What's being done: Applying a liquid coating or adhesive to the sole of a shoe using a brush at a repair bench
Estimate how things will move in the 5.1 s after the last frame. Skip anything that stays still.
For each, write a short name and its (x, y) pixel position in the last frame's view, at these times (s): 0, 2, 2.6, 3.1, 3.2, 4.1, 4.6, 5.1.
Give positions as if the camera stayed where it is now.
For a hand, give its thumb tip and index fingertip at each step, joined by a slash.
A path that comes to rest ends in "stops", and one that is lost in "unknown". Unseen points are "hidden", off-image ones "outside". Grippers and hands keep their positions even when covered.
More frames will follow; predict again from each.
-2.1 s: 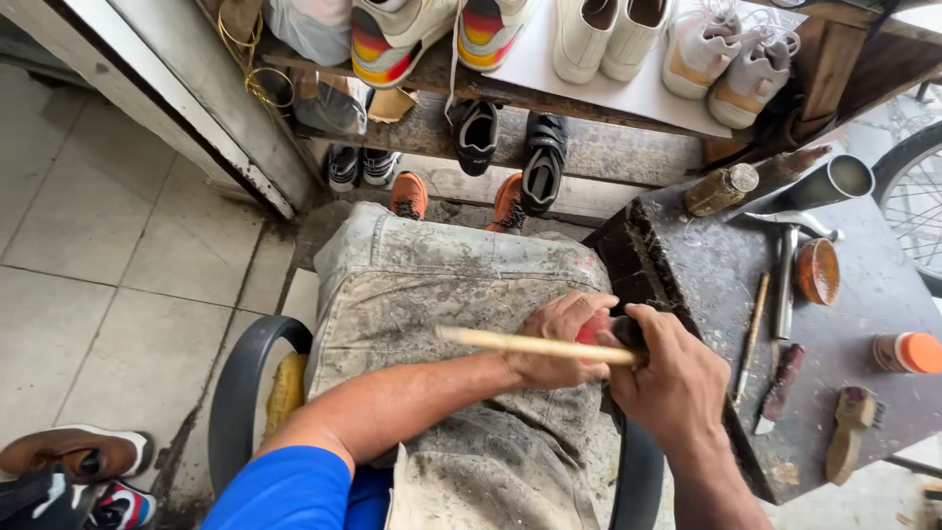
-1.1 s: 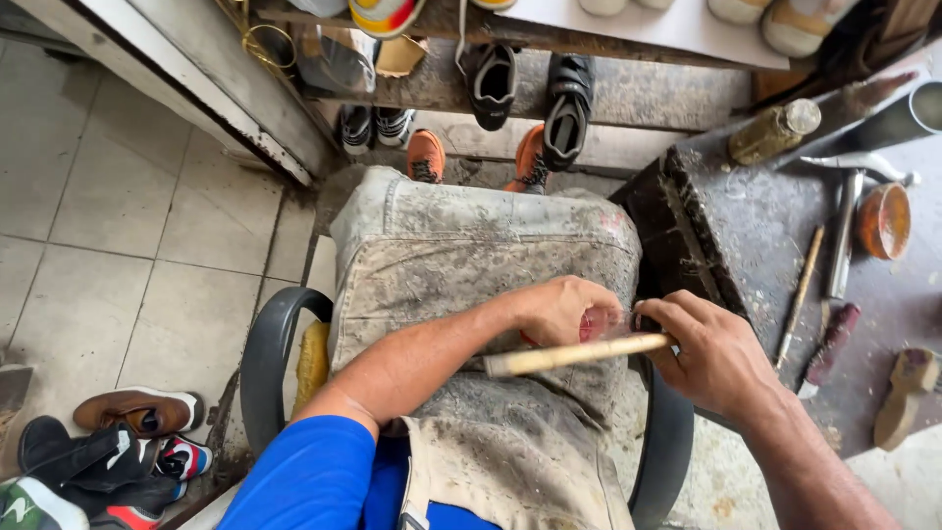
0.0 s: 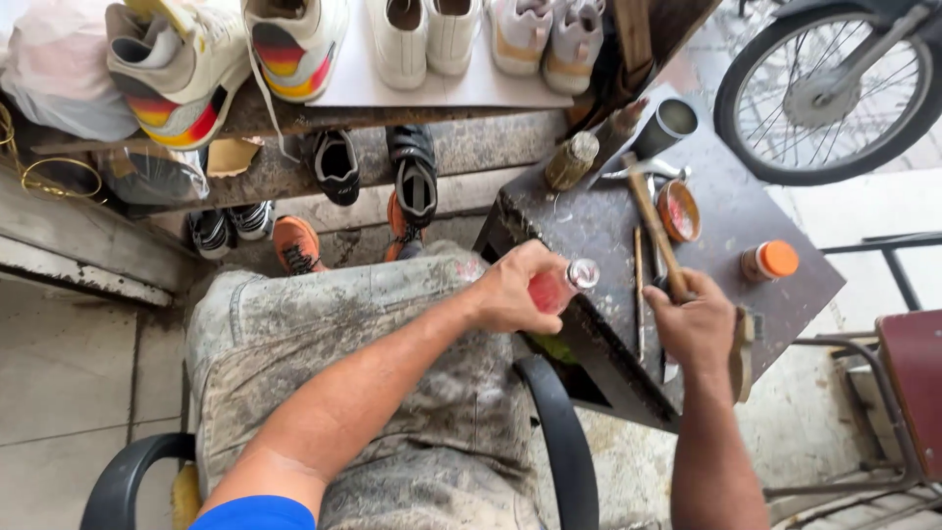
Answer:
long wooden-handled paintbrush: (656, 228) (901, 311) (642, 403) (630, 388) (644, 400) (729, 336) (714, 363) (851, 259)
glass bottle of red liquid: (555, 289) (622, 233) stops
navy shoe with worn blue and yellow sole: hidden hidden (438, 362) (299, 406) (303, 408) (356, 352) (358, 351) (268, 331)
left hand: (550, 324)/(563, 277) (612, 278)/(585, 206) (377, 425)/(379, 287) (326, 471)/(269, 347) (341, 469)/(275, 354) (377, 409)/(339, 307) (368, 398)/(324, 319) (299, 392)/(227, 282)
right hand: (646, 289)/(674, 272) outside (539, 450)/(560, 355) (583, 379)/(556, 368) (666, 404)/(606, 371) (699, 305)/(672, 308) (690, 327)/(657, 328) (782, 245)/(790, 233)

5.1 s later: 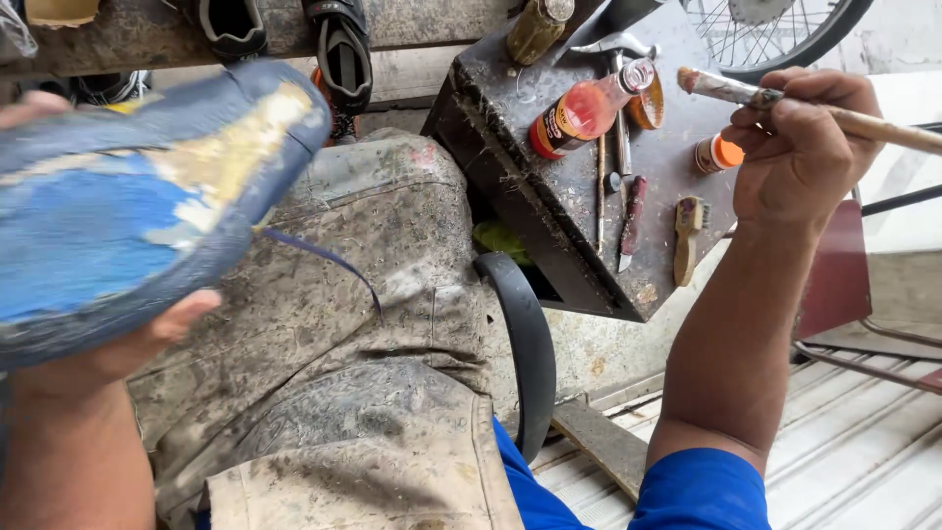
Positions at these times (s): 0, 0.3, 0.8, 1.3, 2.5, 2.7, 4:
long wooden-handled paintbrush: (854, 124) (865, 58) (672, 22) (327, 123) (416, 145) (394, 129) (416, 144)
glass bottle of red liquid: (586, 112) (586, 112) (594, 109) (335, 188) (243, 225) stops
navy shoe with worn blue and yellow sole: (140, 213) (262, 248) outside outside (26, 361) (24, 366) (33, 373)
left hand: (208, 299)/(41, 129) (307, 314)/(218, 189) outside outside (161, 402)/outside (150, 401)/outside (176, 407)/outside
right hand: (781, 110)/(793, 96) (796, 63)/(773, 50) (613, 76)/(648, 66) (361, 173)/(365, 146) (346, 172)/(332, 174) (340, 159)/(321, 166) (318, 180)/(325, 165)

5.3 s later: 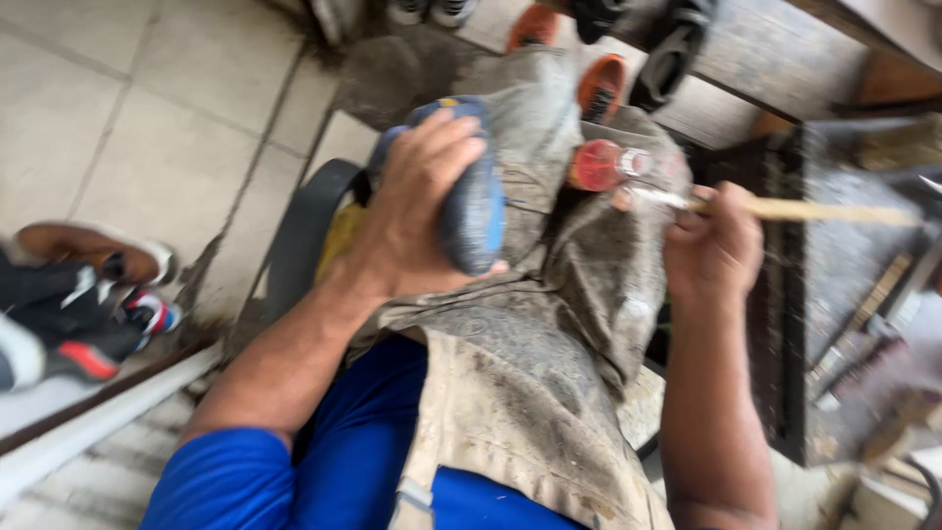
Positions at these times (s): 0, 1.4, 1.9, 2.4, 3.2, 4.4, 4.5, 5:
long wooden-handled paintbrush: (773, 208) (773, 323) (711, 389) (773, 271) (736, 283) (772, 343) (791, 277) (822, 223)
navy shoe with worn blue and yellow sole: (459, 184) (525, 190) (543, 179) (524, 186) (511, 189) (550, 174) (542, 172) (487, 171)
left hand: (513, 271)/(480, 147) (562, 239)/(559, 146) (587, 238)/(578, 136) (559, 255)/(556, 151) (545, 250)/(545, 158) (557, 239)/(596, 141) (566, 245)/(584, 143) (515, 235)/(512, 127)
right hand: (725, 195)/(738, 211) (660, 281)/(686, 271) (616, 297)/(637, 312) (669, 252)/(696, 240) (631, 276)/(652, 262) (649, 280)/(668, 285) (673, 244)/(717, 248) (730, 194)/(743, 188)

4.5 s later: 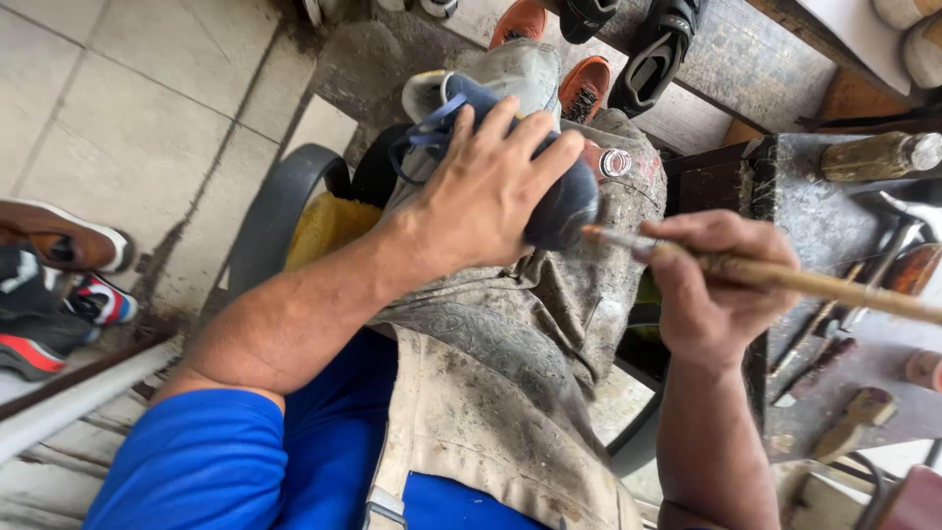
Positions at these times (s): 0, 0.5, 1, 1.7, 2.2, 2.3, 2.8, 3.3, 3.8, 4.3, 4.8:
long wooden-handled paintbrush: (773, 277) (800, 226) (775, 163) (695, 176) (785, 173) (811, 184) (797, 244) (867, 306) (813, 313) (784, 333) (796, 324)
navy shoe with worn blue and yellow sole: (530, 165) (476, 161) (450, 139) (444, 143) (447, 138) (450, 138) (496, 154) (536, 186) (527, 193) (514, 198) (524, 216)
left hand: (552, 240)/(574, 137) (502, 228)/(503, 116) (479, 241)/(451, 51) (476, 235)/(449, 57) (478, 232)/(453, 52) (482, 234)/(455, 49) (520, 228)/(514, 69) (564, 235)/(583, 118) (515, 223)/(570, 132) (500, 251)/(562, 144) (486, 291)/(570, 172)
right hand: (660, 242)/(703, 246) (714, 195)/(727, 189) (680, 152)/(691, 151) (610, 150)/(606, 127) (713, 151)/(676, 149) (760, 159)/(720, 158) (755, 213)/(750, 225) (735, 282)/(782, 257) (688, 273)/(735, 264) (654, 286)/(684, 291) (673, 303)/(707, 304)

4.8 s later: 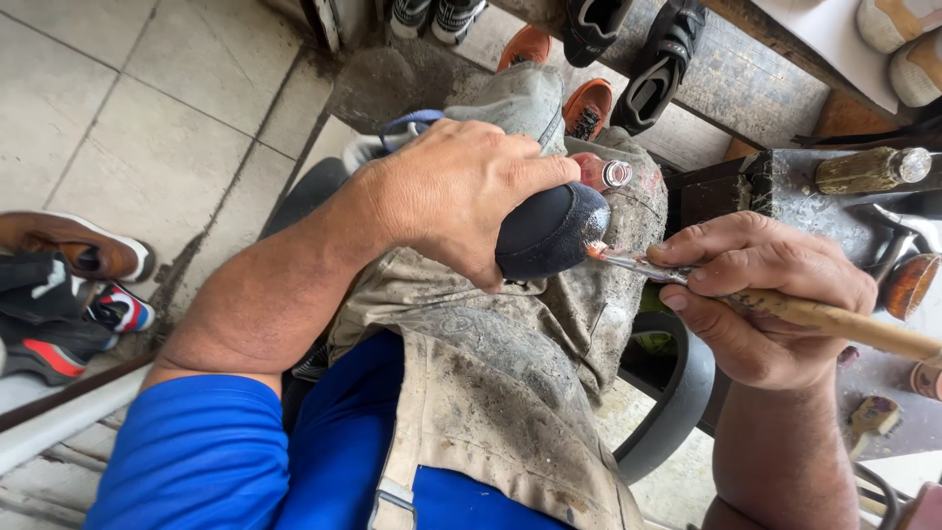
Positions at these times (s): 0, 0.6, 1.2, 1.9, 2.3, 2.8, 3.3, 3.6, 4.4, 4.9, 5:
long wooden-handled paintbrush: (773, 303) (855, 383) (832, 378) (849, 309) (821, 304) (787, 265) (763, 241) (762, 310) (848, 267) (769, 184) (758, 174)
navy shoe with worn blue and yellow sole: (530, 218) (572, 233) (584, 225) (574, 185) (558, 180) (556, 186) (537, 188) (542, 185) (563, 170) (453, 175) (455, 182)
left hand: (495, 286)/(572, 178) (541, 315)/(614, 213) (552, 321)/(650, 179) (585, 247)/(616, 114) (584, 211)/(596, 122) (570, 221)/(582, 166) (545, 217)/(555, 173) (559, 229)/(563, 160) (558, 229)/(609, 116) (418, 134)/(466, 110) (410, 113)/(469, 110)
right hand: (665, 289)/(695, 289) (712, 298)/(728, 317) (702, 330)/(732, 329) (732, 272)/(838, 272) (707, 260)/(791, 264) (685, 250)/(722, 238) (644, 252)/(670, 245) (641, 284)/(660, 279) (735, 237)/(762, 236) (655, 171)/(632, 168) (645, 162)/(629, 151)

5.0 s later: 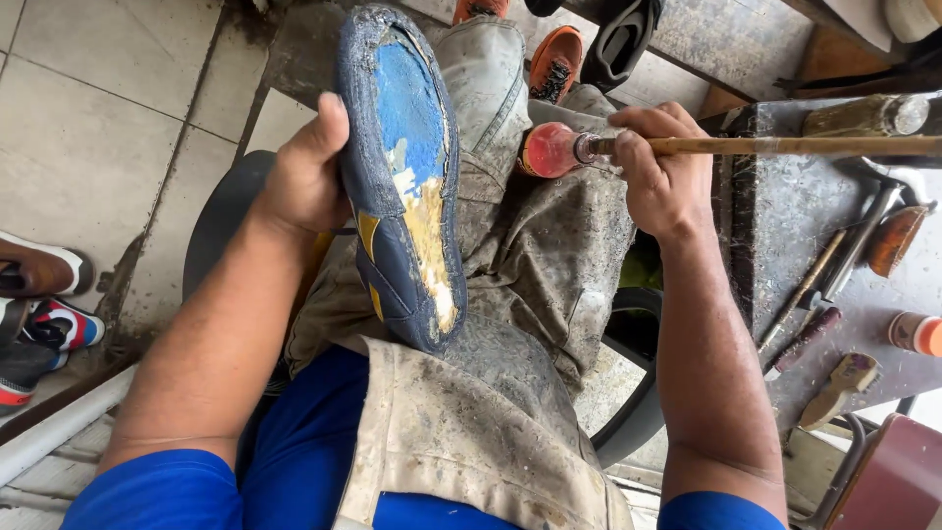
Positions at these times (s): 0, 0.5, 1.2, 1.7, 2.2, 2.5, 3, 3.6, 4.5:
long wooden-handled paintbrush: (758, 146) (677, 159) (739, 188) (824, 229) (802, 244) (739, 302) (762, 283) (776, 154) (664, 297)
navy shoe with worn blue and yellow sole: (403, 180) (397, 177) (426, 188) (485, 225) (499, 238) (493, 236) (495, 232) (489, 221) (478, 211)
left hand: (332, 102)/(414, 86) (303, 72)/(404, 65) (352, 70)/(464, 93) (473, 116)/(540, 151) (506, 150)/(570, 161) (499, 140)/(555, 157) (506, 144)/(561, 162) (489, 117)/(535, 156) (477, 101)/(531, 141)
right hand: (627, 137)/(608, 122) (587, 139)/(589, 94) (682, 162)/(687, 166) (713, 227)/(761, 183) (672, 205)/(706, 188) (594, 290)/(627, 270) (622, 262)/(631, 257) (661, 134)/(665, 138) (536, 251)/(531, 266)

